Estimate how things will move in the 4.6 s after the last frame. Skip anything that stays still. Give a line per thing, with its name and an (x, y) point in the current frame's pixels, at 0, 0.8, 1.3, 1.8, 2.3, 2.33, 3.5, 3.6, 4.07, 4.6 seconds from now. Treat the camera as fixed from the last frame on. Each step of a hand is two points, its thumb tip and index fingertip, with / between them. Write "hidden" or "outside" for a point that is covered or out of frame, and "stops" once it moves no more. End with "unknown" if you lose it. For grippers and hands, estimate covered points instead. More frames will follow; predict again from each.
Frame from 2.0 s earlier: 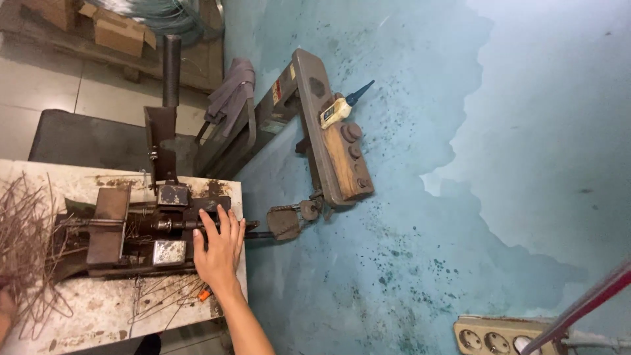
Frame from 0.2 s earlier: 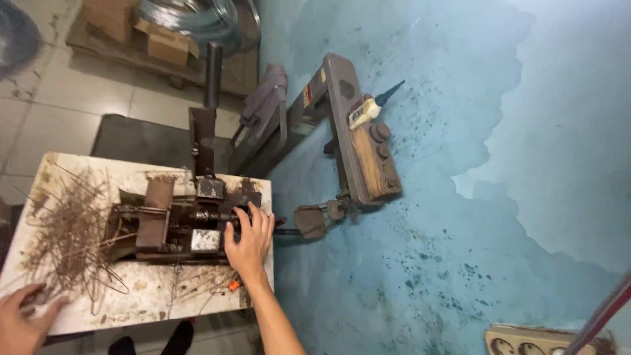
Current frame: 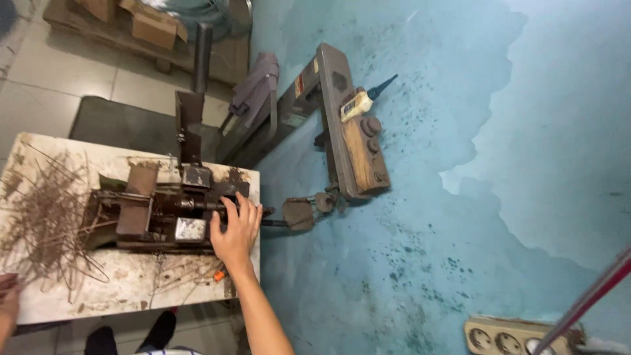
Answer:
small bunch of thin rusty wires: hidden hidden (168, 190) (160, 198) (160, 189) (157, 192) (165, 199) (161, 200) (149, 212) (149, 211)
right hand: (216, 212)/(222, 199) (218, 210)/(221, 198) (197, 199)/(195, 192) (191, 203)/(183, 199) (196, 205)/(178, 198) (197, 206)/(179, 199) (194, 211)/(173, 190) (182, 209)/(181, 194) (133, 259)/(134, 242) (138, 260)/(138, 253)

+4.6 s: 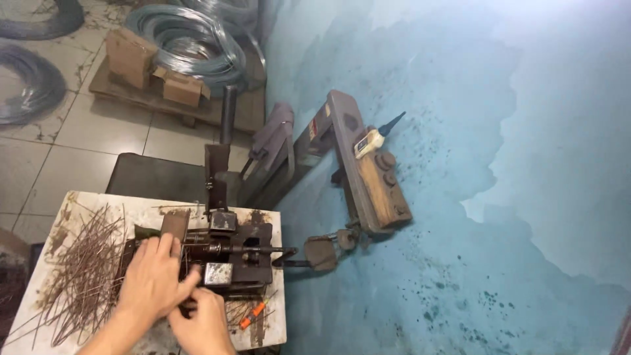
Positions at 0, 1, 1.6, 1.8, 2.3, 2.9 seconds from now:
left hand: (194, 270)/(174, 251) (189, 281)/(194, 245) (194, 275)/(196, 241) (200, 276)/(191, 234) (166, 270)/(171, 241) (165, 255)/(173, 242)
right hand: (174, 308)/(173, 301) (288, 263)/(277, 254) (286, 263)/(276, 249) (285, 263)/(277, 250) (186, 295)/(199, 276) (191, 294)/(192, 281)

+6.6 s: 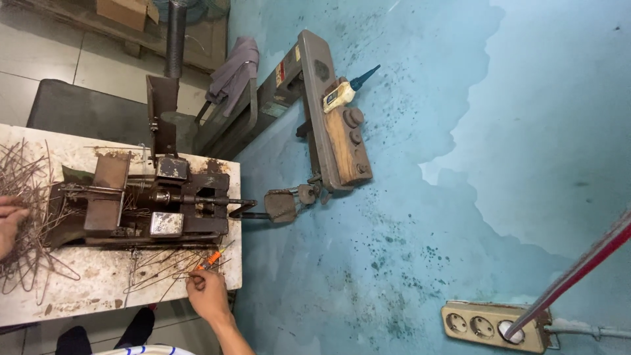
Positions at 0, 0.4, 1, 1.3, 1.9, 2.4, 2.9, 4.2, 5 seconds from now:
small bunch of thin rusty wires: hidden hidden hidden hidden outside (112, 184) (120, 188) (121, 196) (121, 202)
right hand: (188, 278)/(187, 276) (190, 285)/(185, 283) (204, 252)/(201, 248) (197, 204)/(203, 183) (189, 203)/(194, 188) (155, 187)/(144, 173) (176, 193)/(167, 189) (131, 228)/(132, 221) (99, 267)/(108, 234)

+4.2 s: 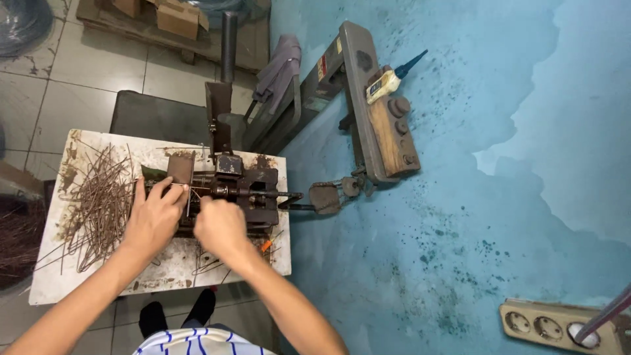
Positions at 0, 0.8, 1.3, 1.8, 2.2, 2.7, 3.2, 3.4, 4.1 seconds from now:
black metal crank handle: (289, 202) (289, 202) (289, 202) (291, 205) (289, 211) (289, 213) (286, 210) (285, 211) (295, 215)
left hand: (177, 209)/(183, 195) (197, 214)/(185, 189) (194, 218)/(188, 186) (198, 224)/(199, 195) (199, 220)/(199, 192) (199, 220)/(198, 194) (198, 218)/(188, 175) (199, 216)/(188, 182) (202, 211)/(187, 175)
right hand: (202, 219)/(202, 213) (181, 251)/(185, 224) (282, 207)/(283, 201) (281, 229)/(288, 207) (278, 233)/(280, 223) (277, 233)/(279, 229) (272, 232)/(274, 218) (270, 238)/(283, 220) (280, 244)/(285, 263)

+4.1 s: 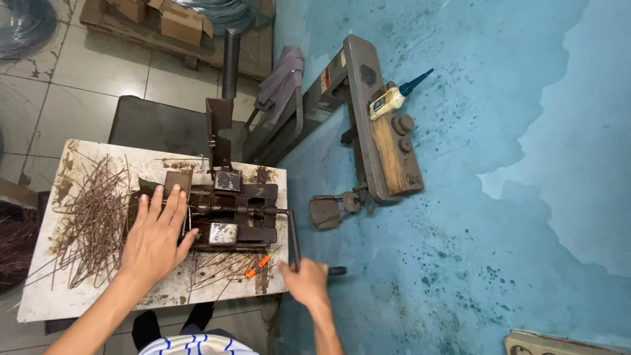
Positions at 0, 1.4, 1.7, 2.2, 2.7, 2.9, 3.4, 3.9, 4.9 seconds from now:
hinged metal clamp lever with black handle: (224, 102) (224, 102) (224, 102) (224, 102) (224, 102) (224, 102) (224, 100) (234, 126) (232, 220)
black metal crank handle: (294, 242) (284, 232) (282, 239) (280, 229) stops
left hand: (198, 229)/(184, 192) (195, 230)/(187, 195) (196, 228)/(187, 196) (196, 228)/(187, 194) (197, 228)/(184, 195) (208, 221)/(188, 193) (218, 167)/(206, 132) (215, 151)/(215, 142) (214, 206)/(218, 171)
right hand: (278, 263)/(283, 283) (276, 247)/(277, 241) (264, 257)/(284, 244) (255, 258)/(277, 235) (254, 244)/(280, 237) (261, 245)/(277, 241) (257, 247)/(283, 234) stops

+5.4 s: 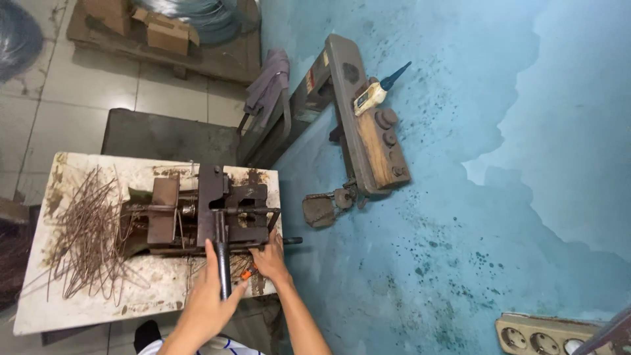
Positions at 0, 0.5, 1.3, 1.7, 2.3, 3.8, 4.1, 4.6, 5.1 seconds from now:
hinged metal clamp lever with black handle: (217, 221) (216, 215) (215, 213) (209, 215) stops
black metal crank handle: (272, 225) (272, 223) (290, 185) (276, 219) (285, 184) (271, 179) (273, 236) (282, 178) (276, 239)
left hand: (246, 277)/(203, 236) (231, 257)/(215, 228) (230, 259)/(212, 229) (225, 258)/(208, 228) stops
right hand: (251, 245)/(267, 226) (255, 254)/(272, 236) (306, 165)/(304, 158) (267, 222)/(269, 220) (303, 168)/(301, 160) (275, 168)/(273, 154) (274, 263)/(273, 255) (295, 162)/(295, 148) (274, 267)/(281, 265)

